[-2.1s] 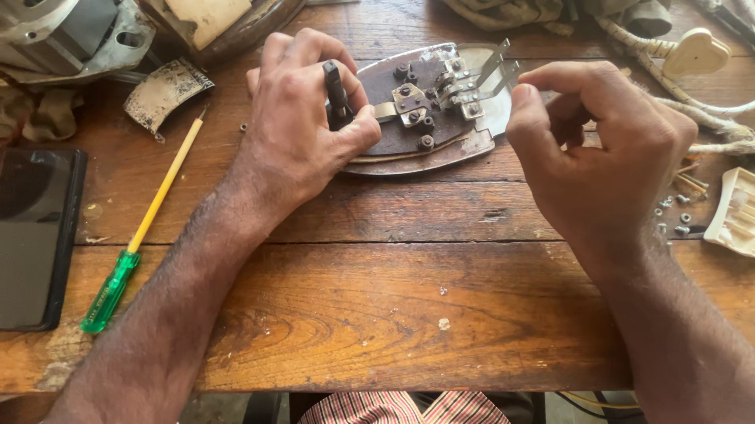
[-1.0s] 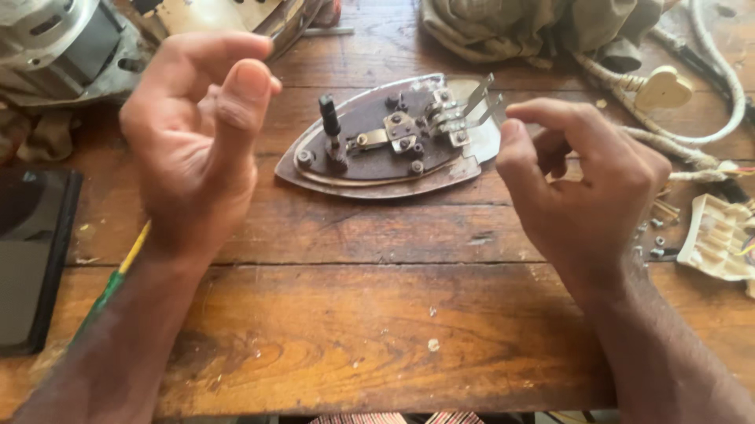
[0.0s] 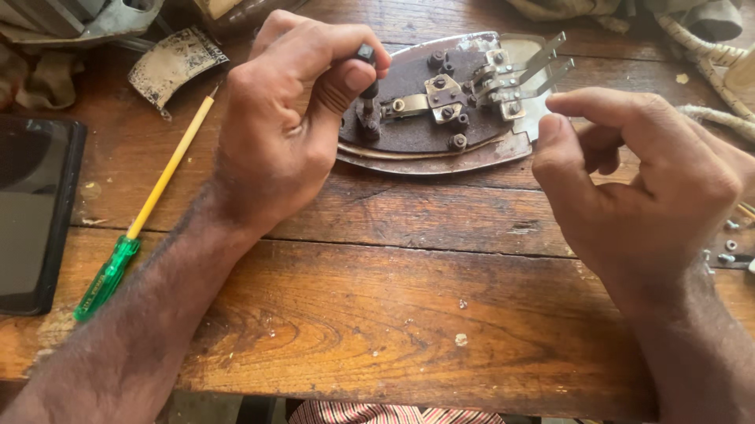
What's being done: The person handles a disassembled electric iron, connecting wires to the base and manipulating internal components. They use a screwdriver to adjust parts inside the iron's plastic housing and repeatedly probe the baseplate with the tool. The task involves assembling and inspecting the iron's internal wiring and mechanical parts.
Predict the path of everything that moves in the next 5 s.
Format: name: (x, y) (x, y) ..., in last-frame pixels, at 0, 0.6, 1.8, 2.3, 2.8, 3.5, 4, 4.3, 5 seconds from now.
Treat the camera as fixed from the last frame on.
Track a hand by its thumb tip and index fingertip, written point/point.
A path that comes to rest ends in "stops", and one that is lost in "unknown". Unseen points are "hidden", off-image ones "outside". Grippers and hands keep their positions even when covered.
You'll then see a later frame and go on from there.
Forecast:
metal iron baseplate with thermostat: (427, 108) (441, 109) (418, 125) (421, 113) (418, 95) (414, 89) (418, 83) stops
right hand: (572, 112)/(567, 107) (578, 121)/(569, 110) (528, 151)/(529, 150) (524, 143)/(522, 140) (502, 126)/(515, 105) (514, 141)/(519, 124) (499, 137)/(507, 121) (504, 137)/(508, 118) (490, 117)/(503, 109)

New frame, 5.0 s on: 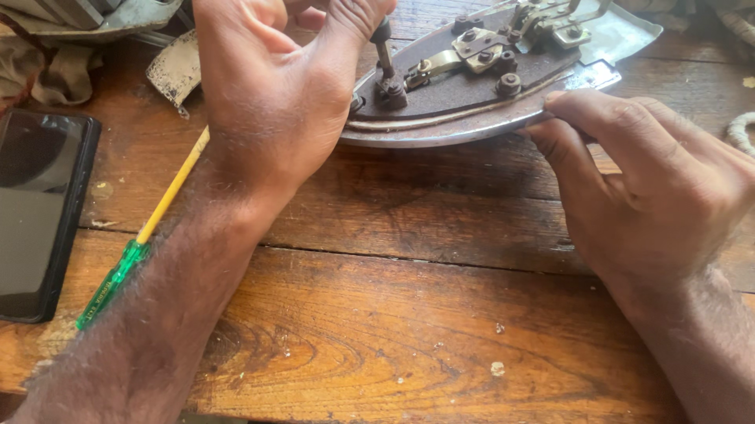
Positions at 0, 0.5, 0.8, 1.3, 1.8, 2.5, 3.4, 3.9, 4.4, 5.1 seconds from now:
metal iron baseplate with thermostat: (460, 77) (462, 75) (463, 73) (461, 76) (460, 78) (462, 132) (461, 137) (469, 143) stops
left hand: (369, 12)/(380, 16) (370, 1)/(393, 4) outside outside outside (401, 46)/(400, 36) (405, 97)/(408, 75) outside outside outside
right hand: (541, 119)/(558, 109) (547, 126)/(560, 110) (542, 120)/(559, 112) (538, 121)/(553, 118) (534, 126)/(548, 117) (523, 216)/(537, 199) (553, 246)/(523, 201) (537, 198)/(551, 181) (572, 170)/(595, 136) outside

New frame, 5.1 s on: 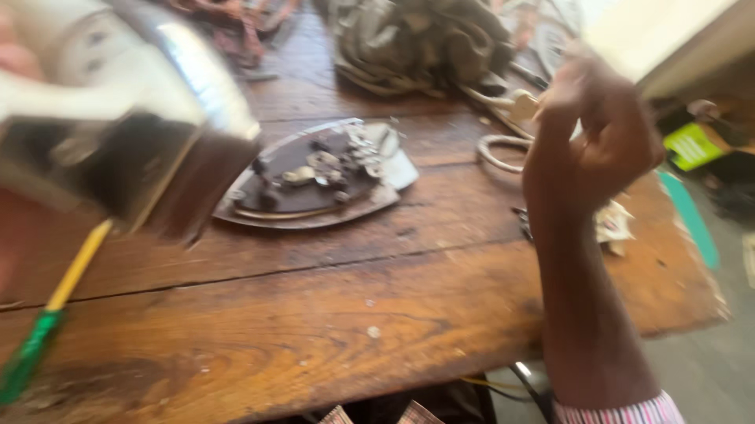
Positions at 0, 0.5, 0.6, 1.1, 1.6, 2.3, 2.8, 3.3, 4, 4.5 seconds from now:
cream iron housing with worn black handle: (112, 118) (113, 296) (129, 311) (150, 389) (169, 381) (200, 357) (195, 354) (88, 369) (207, 377) (226, 329)
left hand: (26, 91)/(61, 87) (22, 285)/(83, 257) (8, 319)/(75, 286) (141, 380)/(178, 338) (191, 360)/(221, 322) (182, 358)/(210, 298) (174, 306)/(210, 295) outside (179, 337)/(229, 299) (177, 312)/(217, 277)
right hand: (584, 78)/(568, 82) (687, 168)/(673, 164) (603, 193)/(614, 169) (539, 199)/(534, 201) (535, 199)/(525, 199) (542, 182)/(526, 188) (538, 186)/(524, 193) (538, 192)/(532, 189) (535, 188)/(542, 172) (528, 192)/(539, 178)

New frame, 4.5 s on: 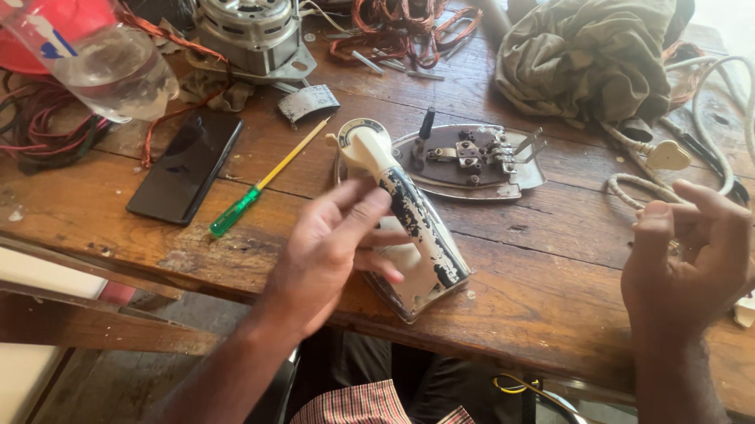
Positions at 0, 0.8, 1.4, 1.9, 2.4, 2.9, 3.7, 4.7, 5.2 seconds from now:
cream iron housing with worn black handle: (399, 218) (383, 214) (378, 210) (394, 212) (408, 213) (446, 220) (416, 215) (394, 219) (397, 217)
yellow screwdriver with green handle: (270, 177) (270, 177) (270, 177) (288, 217) (557, 352) (508, 349) (541, 371) (522, 371) (527, 365)
left hand: (373, 195)/(393, 189) (338, 130)/(349, 121) (300, 177)/(279, 138) (328, 262)/(326, 218) (485, 298)/(449, 220) (509, 257)/(464, 159) (492, 285)/(462, 217) (473, 292)/(444, 231) (482, 286)/(450, 222)
right hand: (661, 215)/(677, 205) (405, 230)/(420, 188) (411, 222)/(424, 185) (407, 374)/(427, 317) outside/(611, 422) outside outside/(585, 389) outside/(531, 409) (559, 421)/(549, 374)

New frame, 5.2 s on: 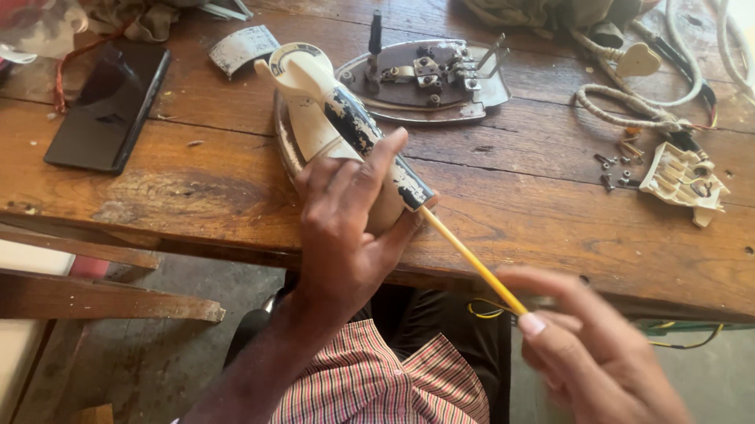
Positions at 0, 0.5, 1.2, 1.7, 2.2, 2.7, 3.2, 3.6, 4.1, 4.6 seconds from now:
cream iron housing with worn black handle: (342, 135) (363, 117) (370, 113) (379, 110) (376, 114) (379, 101) (351, 88) (359, 92) (362, 94) (357, 102)
yellow screwdriver with green handle: (490, 279) (499, 194) (506, 188) (503, 188) (499, 174) outside (558, 227) (524, 218) (539, 196) (490, 238)
left hand: (437, 201)/(397, 131) (445, 142)/(394, 38) (453, 119)/(396, 30) (462, 121)/(412, 46) (452, 124)/(426, 68) (458, 95)/(422, 19) (423, 74)/outside (426, 87)/(379, 7) (432, 85)/(391, 10) (447, 113)/(427, 58)
right hand: (520, 326)/(510, 286) (561, 287)/(552, 216) (573, 264)/(559, 207) (559, 246)/(534, 236) (564, 255)/(552, 233) outside/(728, 236) unknown

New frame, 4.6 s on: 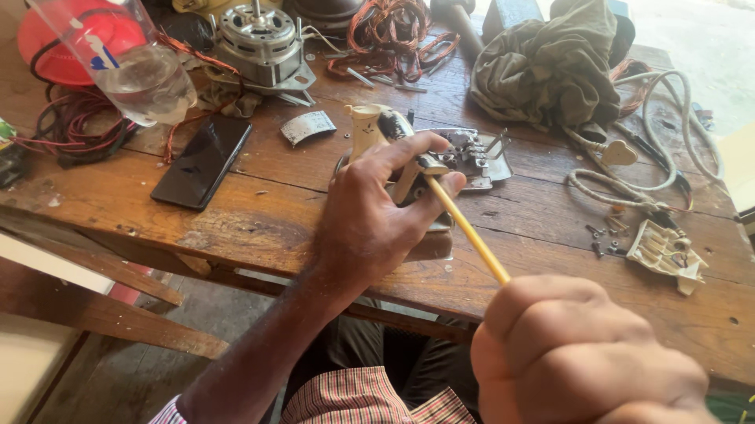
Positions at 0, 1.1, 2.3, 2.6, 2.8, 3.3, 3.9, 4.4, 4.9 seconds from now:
cream iron housing with worn black handle: (399, 171) (396, 166) (398, 165) (394, 165) (390, 171) (386, 173) (369, 190) (354, 183) (363, 206)
yellow screwdriver with green handle: (478, 241) (493, 266) (485, 255) (475, 261) (465, 266) (508, 289) (567, 234) (553, 239) (723, 286)
left hand: (460, 182)/(448, 147) (451, 193)/(433, 137) (454, 188)/(439, 145) (457, 189)/(442, 156) (453, 196)/(440, 160) (438, 204)/(429, 169) (416, 255)/(401, 208) (421, 235)/(397, 188) (533, 247)/(537, 243)
right hand: outside/(585, 419) (493, 346)/(528, 395) (503, 340)/(548, 417) (459, 355)/(529, 413) (432, 356)/(497, 406) (601, 392)/(585, 391) (747, 301)/(685, 294) (713, 262)/(668, 288) outside

